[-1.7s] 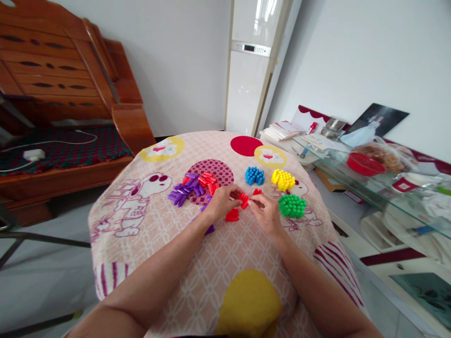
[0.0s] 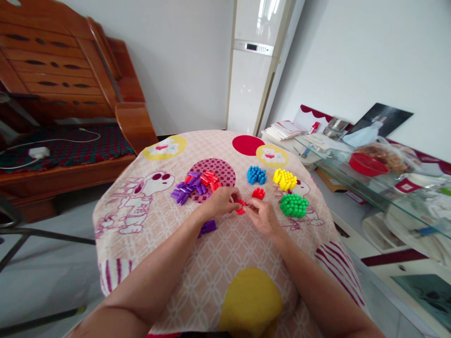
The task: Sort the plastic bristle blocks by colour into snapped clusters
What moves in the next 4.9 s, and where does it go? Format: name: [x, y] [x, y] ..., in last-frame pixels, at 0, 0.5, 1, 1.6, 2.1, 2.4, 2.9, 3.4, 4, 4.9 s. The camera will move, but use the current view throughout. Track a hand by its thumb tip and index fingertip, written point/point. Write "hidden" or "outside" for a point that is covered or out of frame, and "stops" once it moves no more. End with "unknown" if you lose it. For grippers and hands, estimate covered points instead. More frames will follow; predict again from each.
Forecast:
red bristle block: [241, 207] [252, 205] hidden hidden hidden hidden hidden hidden hidden hidden
red bristle block: hidden hidden hidden [223, 195] [223, 195] [223, 195] [229, 193] [248, 197] [250, 194] hidden
red bristle block: hidden hidden hidden hidden hidden hidden hidden [216, 188] [216, 188] [235, 196]
left hand: [240, 207]/[240, 205] [250, 208]/[247, 205] [244, 205]/[247, 204] [197, 178]/[204, 174] [182, 176]/[182, 172] [199, 182]/[200, 176] [226, 192]/[230, 190] [242, 198]/[246, 196] [247, 198]/[252, 192] [231, 194]/[238, 189]
right hand: [244, 208]/[242, 209] [259, 206]/[256, 208] [269, 200]/[262, 199] [269, 196]/[262, 195] [268, 197]/[260, 197] [267, 197]/[260, 198] [274, 193]/[267, 191] [270, 193]/[264, 191] stops

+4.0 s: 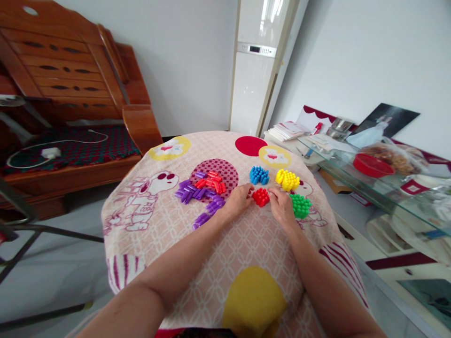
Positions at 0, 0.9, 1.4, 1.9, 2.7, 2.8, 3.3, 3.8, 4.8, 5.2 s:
red bristle block: [220, 188] [238, 195] [249, 200] [252, 199] hidden hidden hidden hidden hidden hidden
red bristle block: [211, 183] [211, 183] [211, 183] [211, 183] [226, 182] [228, 181] [239, 180] [252, 189] hidden hidden
left hand: [249, 198]/[255, 192] [234, 193]/[241, 189] [244, 200]/[249, 199] [247, 199]/[252, 198] [221, 183]/[224, 180] [209, 183]/[214, 180] [235, 184]/[240, 180] [249, 192]/[252, 188] [220, 181]/[223, 178] [212, 177]/[217, 172]

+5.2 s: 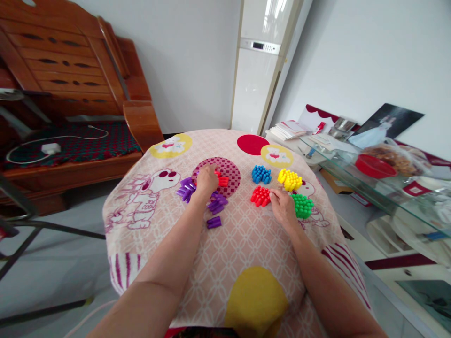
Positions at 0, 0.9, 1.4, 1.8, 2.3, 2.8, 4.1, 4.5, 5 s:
red bristle block: hidden [228, 174] [251, 189] hidden hidden hidden hidden hidden hidden
red bristle block: [202, 183] [202, 183] [202, 183] [202, 183] [208, 179] [248, 195] hidden hidden hidden
red bristle block: [223, 181] [227, 184] [227, 184] [227, 184] [227, 184] [227, 184] [229, 184] [228, 184] [243, 183]
left hand: [214, 176]/[219, 171] [226, 175]/[232, 174] [250, 189]/[256, 187] [236, 180]/[241, 178] [206, 181]/[210, 177] [249, 198]/[251, 197] [226, 180]/[232, 176] [227, 189]/[232, 182] [241, 183]/[246, 178]

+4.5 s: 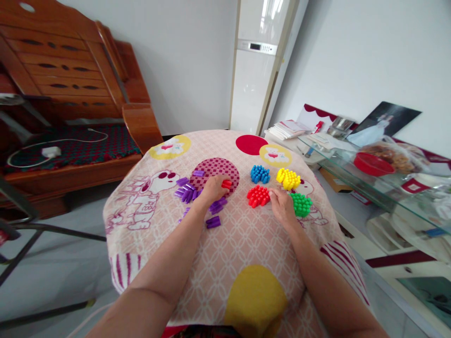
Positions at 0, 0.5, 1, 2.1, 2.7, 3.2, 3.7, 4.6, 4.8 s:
red bristle block: [227, 184] [242, 183] [249, 190] hidden hidden hidden hidden hidden hidden
purple bristle block cluster: hidden hidden hidden hidden hidden hidden hidden [259, 222] [268, 217]
left hand: [226, 189]/[231, 182] [240, 183]/[245, 177] [243, 182]/[250, 179] [187, 188]/[191, 184] [196, 195]/[197, 192] [188, 194]/[194, 187] [204, 198]/[205, 193] [242, 222]/[250, 219] [228, 213]/[235, 207]
right hand: [271, 192]/[266, 191] [271, 192]/[265, 192] [272, 192]/[266, 191] [266, 232]/[259, 227] [266, 231]/[259, 229] [267, 231]/[260, 229] [267, 231]/[261, 229] [265, 231]/[261, 227] [271, 225]/[269, 225]

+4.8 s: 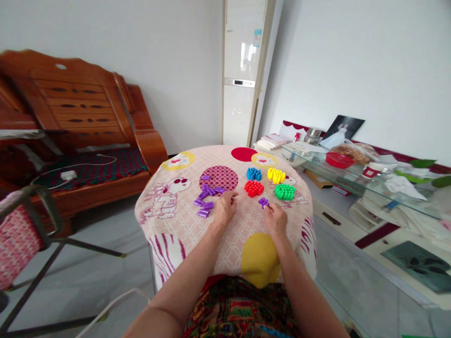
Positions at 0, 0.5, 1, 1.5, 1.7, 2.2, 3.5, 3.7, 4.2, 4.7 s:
purple bristle block: hidden [226, 194] [249, 200] [258, 204] [259, 203] hidden hidden hidden hidden hidden
purple bristle block: hidden hidden [224, 199] [224, 199] [224, 199] [224, 199] [257, 202] [257, 201] hidden hidden
left hand: [233, 201]/[238, 196] [226, 196]/[226, 189] [248, 203]/[251, 198] [261, 211]/[263, 197] [263, 211]/[265, 199] [249, 203]/[250, 193] [258, 209]/[261, 202] [258, 208]/[262, 201] [234, 205]/[235, 195] [202, 189]/[205, 184]

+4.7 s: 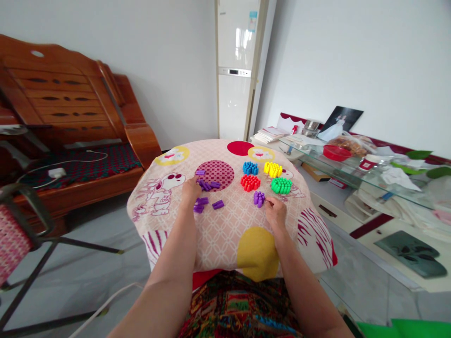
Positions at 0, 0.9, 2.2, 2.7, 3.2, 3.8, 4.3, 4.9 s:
purple bristle block: [199, 173] [207, 180] [251, 195] hidden hidden hidden hidden hidden
purple bristle block: hidden hidden [211, 203] [213, 200] [214, 197] [250, 207] [249, 201] hidden
left hand: [197, 184]/[200, 179] [208, 184]/[213, 182] [250, 201]/[251, 197] [227, 190]/[228, 185] [213, 203]/[217, 195] [250, 201]/[250, 203] [252, 208]/[251, 202] [241, 201]/[242, 192]

